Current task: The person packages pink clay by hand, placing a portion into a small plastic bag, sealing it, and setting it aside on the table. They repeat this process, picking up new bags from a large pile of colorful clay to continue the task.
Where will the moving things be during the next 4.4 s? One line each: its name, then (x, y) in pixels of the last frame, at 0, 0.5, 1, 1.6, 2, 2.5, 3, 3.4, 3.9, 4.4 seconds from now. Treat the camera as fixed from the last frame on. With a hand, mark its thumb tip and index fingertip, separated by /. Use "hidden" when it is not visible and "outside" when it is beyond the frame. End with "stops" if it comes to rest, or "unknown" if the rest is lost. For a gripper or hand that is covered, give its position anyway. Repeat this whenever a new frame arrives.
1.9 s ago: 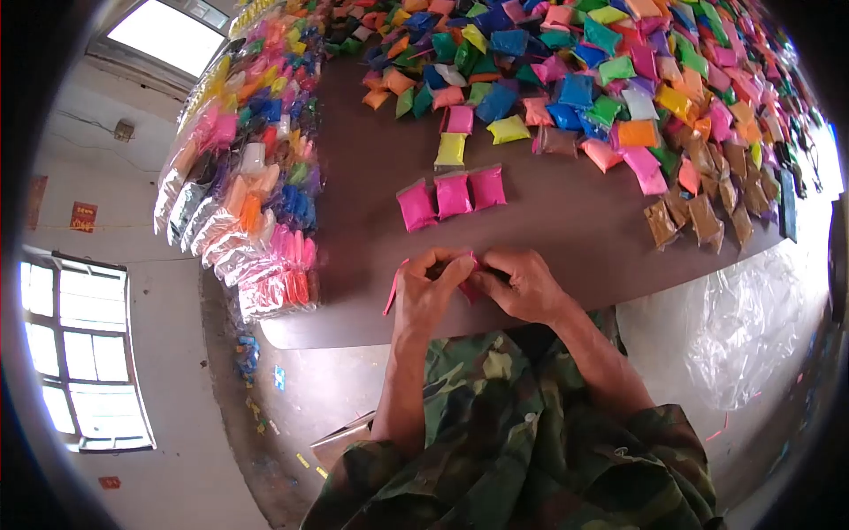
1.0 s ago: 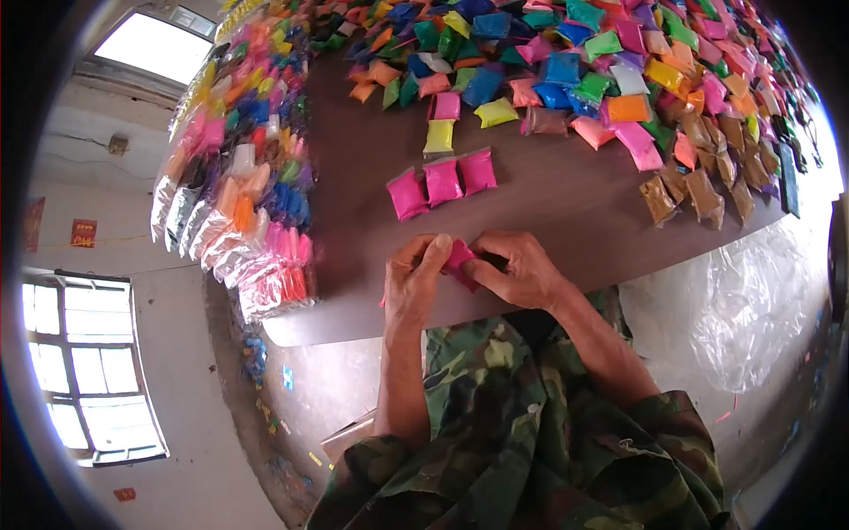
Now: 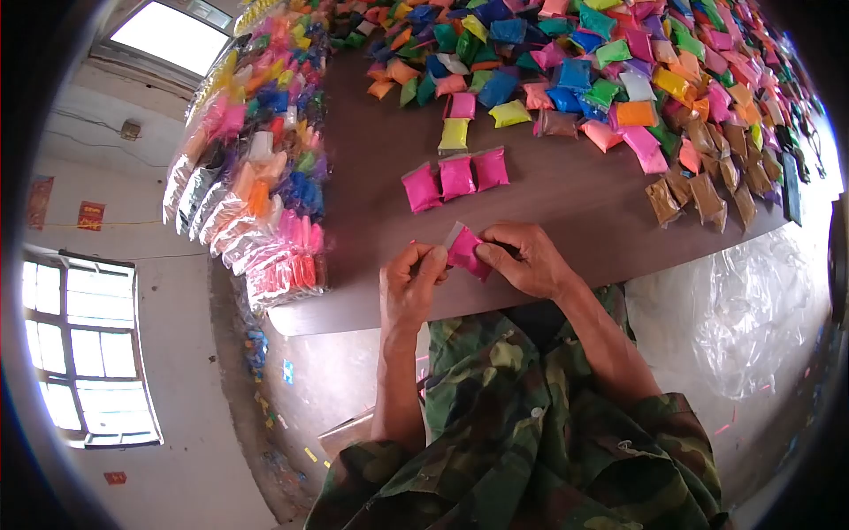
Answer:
pink clay bag: (467, 252) (484, 256) (476, 253) (478, 244) (478, 243) (477, 242) (474, 241) (470, 243) (474, 245) (481, 242)
left hand: (442, 251)/(445, 257) (470, 263)/(468, 221) (469, 267)/(463, 251) (462, 253)/(460, 251) (477, 255)/(469, 245) (475, 254)/(467, 247) (464, 246)/(462, 244) (475, 252)/(472, 242) (467, 250)/(465, 247) (461, 247)/(465, 244)
right hand: (482, 251)/(481, 248) (495, 241)/(494, 257) (479, 268)/(477, 245) (479, 253)/(478, 242) (487, 247)/(487, 236) (486, 245)/(488, 237) (482, 246)/(482, 233) (486, 245)/(483, 238) (487, 245)/(486, 239) (493, 237)/(492, 234)

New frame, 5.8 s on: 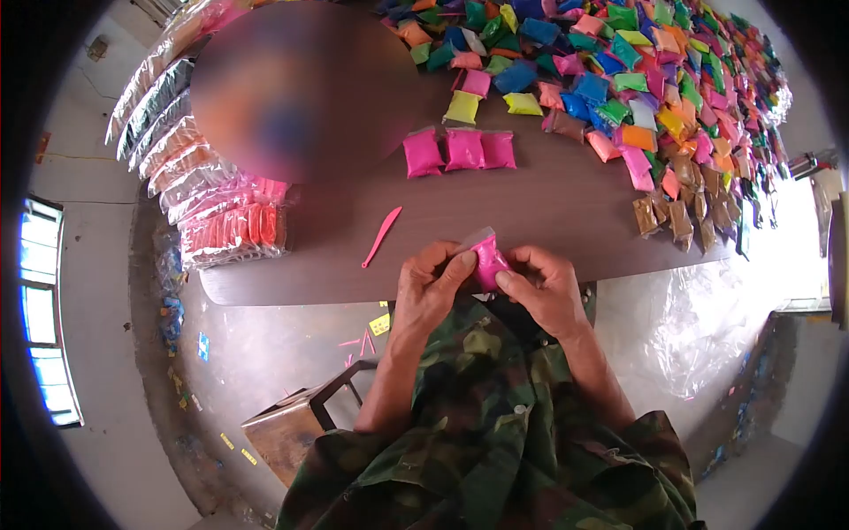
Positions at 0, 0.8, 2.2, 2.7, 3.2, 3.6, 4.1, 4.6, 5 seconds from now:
pink clay bag: (487, 261) (513, 223) (544, 193) (542, 195) (537, 203) (536, 205) (537, 213) (530, 211) (529, 207)
left hand: (475, 255)/(476, 260) (499, 244)/(496, 237) (547, 204)/(542, 201) (539, 206)/(533, 209) (528, 215)/(521, 225) (527, 204)/(523, 209) (529, 201)/(524, 205) (526, 221)/(521, 222) (518, 225)/(514, 221)
right hand: (504, 275)/(501, 263) (517, 225)/(515, 211) (553, 194)/(547, 188) (555, 190)/(548, 183) (544, 193)/(540, 191) (540, 196)/(541, 192) (539, 201)/(539, 195) (535, 200)/(535, 193) (534, 218)/(532, 194)

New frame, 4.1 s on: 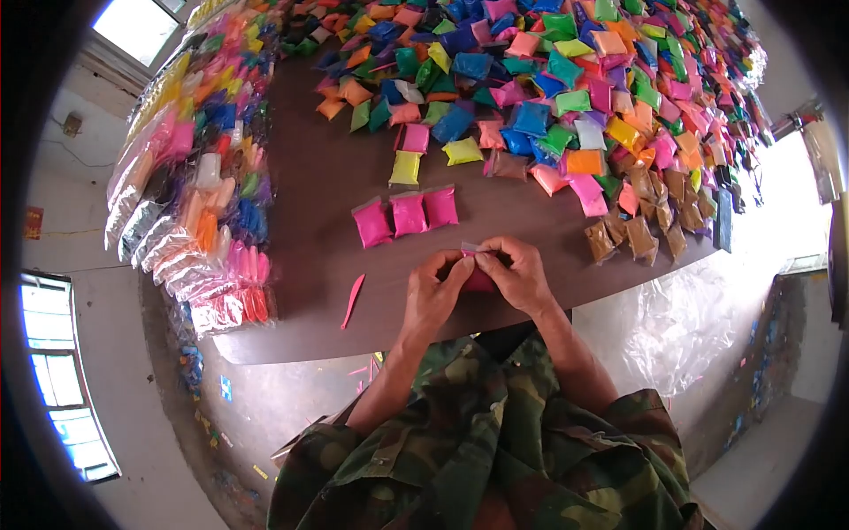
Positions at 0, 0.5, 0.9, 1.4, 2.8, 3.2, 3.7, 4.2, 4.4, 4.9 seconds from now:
pink clay bag: (478, 269) (473, 266) (471, 263) (469, 266) (467, 272) (461, 266) (457, 257) (462, 254) (463, 254) (462, 262)
left hand: (467, 261)/(466, 262) (469, 277)/(467, 275) (464, 280)/(461, 275) (464, 280)/(463, 273) (458, 273)/(458, 279) (454, 271)/(453, 272) (453, 272)/(451, 269) (462, 274)/(458, 264) (462, 274)/(458, 267) (458, 266)/(452, 272)
right hand: (478, 257)/(480, 249) (474, 258)/(477, 248) (473, 276)/(472, 250) (473, 268)/(474, 246) stops

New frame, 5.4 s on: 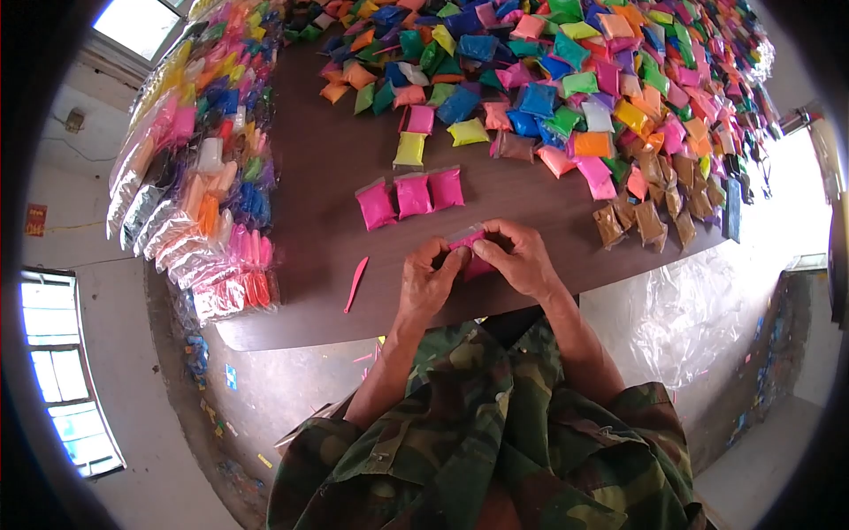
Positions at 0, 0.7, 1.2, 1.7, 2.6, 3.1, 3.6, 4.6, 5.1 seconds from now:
pink clay bag: (471, 253) (471, 251) (474, 256) (462, 242) (470, 232) (470, 234) (466, 247) (451, 185) (446, 186)
left hand: (462, 250)/(456, 260) (463, 248)/(461, 247) (459, 246)/(460, 246) (451, 240)/(454, 245) (467, 257)/(469, 248) (470, 250)/(473, 249) (463, 245)/(464, 256) (413, 267)/(411, 267) (413, 265)/(409, 265)
right hand: (477, 246)/(477, 235) (478, 245)/(472, 234) (476, 243)/(475, 239) (471, 249)/(471, 239) (490, 240)/(489, 232) (484, 245)/(485, 240) (478, 251)/(477, 248) (453, 183)/(465, 169) (447, 184)/(455, 163)

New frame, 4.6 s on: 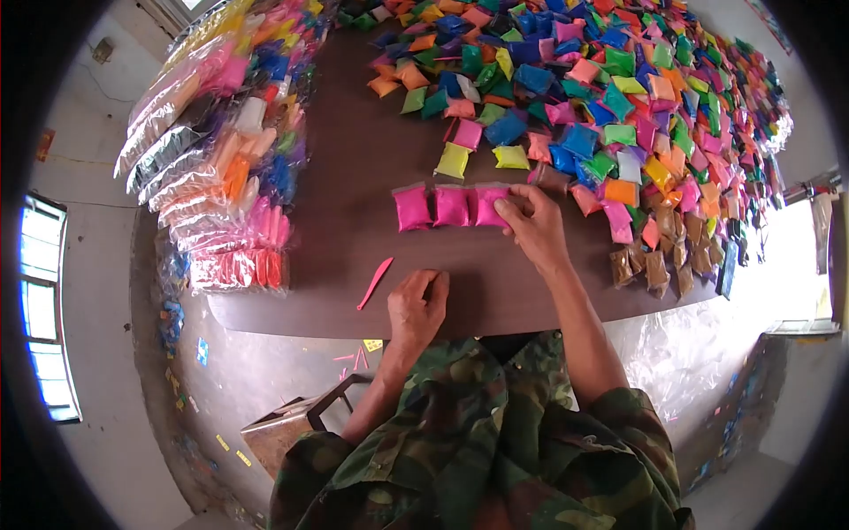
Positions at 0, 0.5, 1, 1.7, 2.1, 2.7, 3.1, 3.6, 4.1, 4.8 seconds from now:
pink clay bag: (492, 204) (485, 204) (513, 278) (512, 283) (515, 286) (516, 288) (514, 286) (513, 287) (511, 286) (505, 284)
pink plastic clay knife: (374, 284) (374, 284) (379, 274) (488, 281) (491, 265) (503, 262) (485, 264) (490, 276) (484, 281) (479, 293)
left hand: (442, 276)/(440, 275) (443, 274)/(439, 273) (380, 281)/(370, 273) (493, 281)/(491, 279) (496, 267)/(490, 268) (505, 263)/(498, 263) (484, 264)/(479, 266) (488, 276)/(484, 277) (481, 284)/(478, 284) (487, 295)/(480, 297)
right hand: (497, 203)/(506, 192) (488, 203)/(496, 184) (521, 278)/(527, 259) (509, 315)/(513, 288) (512, 313)/(516, 288) (516, 312)/(518, 288) (516, 311)/(520, 293) (511, 312)/(517, 293) (511, 311)/(518, 292) (513, 303)/(516, 292)

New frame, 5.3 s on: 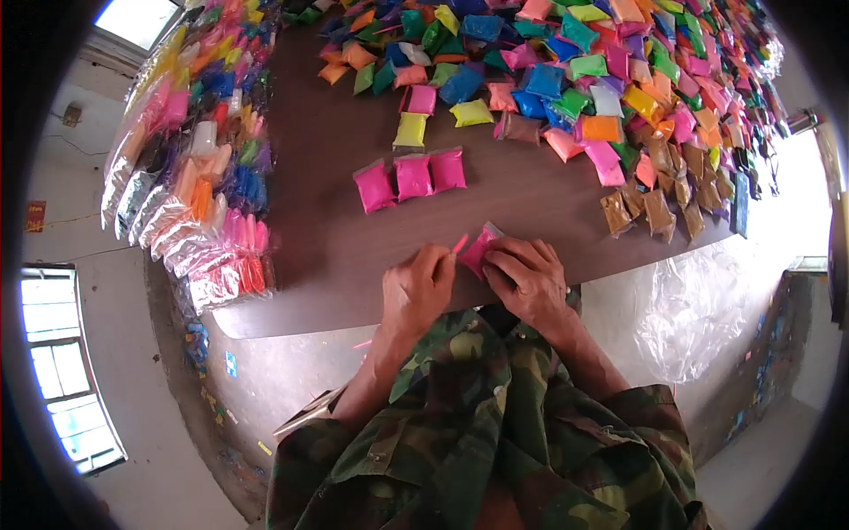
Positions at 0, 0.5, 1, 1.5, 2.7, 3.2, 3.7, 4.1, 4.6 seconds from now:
pink clay bag: (480, 250) (478, 249) (480, 249) (486, 189) (444, 161) stops
pink plastic clay knife: (454, 250) (452, 266) (404, 249) (379, 247) stops
pink clay bag: (617, 62) (617, 62) (617, 62) (617, 62) (617, 62) (617, 62) (617, 62) (617, 62) (640, 59)
left hand: (451, 258)/(444, 261) (450, 273)/(444, 275) (402, 253)/(396, 257) (378, 253)/(374, 254) stops
right hand: (492, 271)/(493, 255) (492, 266)/(489, 247) (482, 276)/(485, 248) (490, 211)/(486, 195) (442, 200)/(431, 170) (417, 196)/(407, 178) (426, 190)/(421, 166) (610, 73)/(614, 60) (636, 60)/(651, 51)

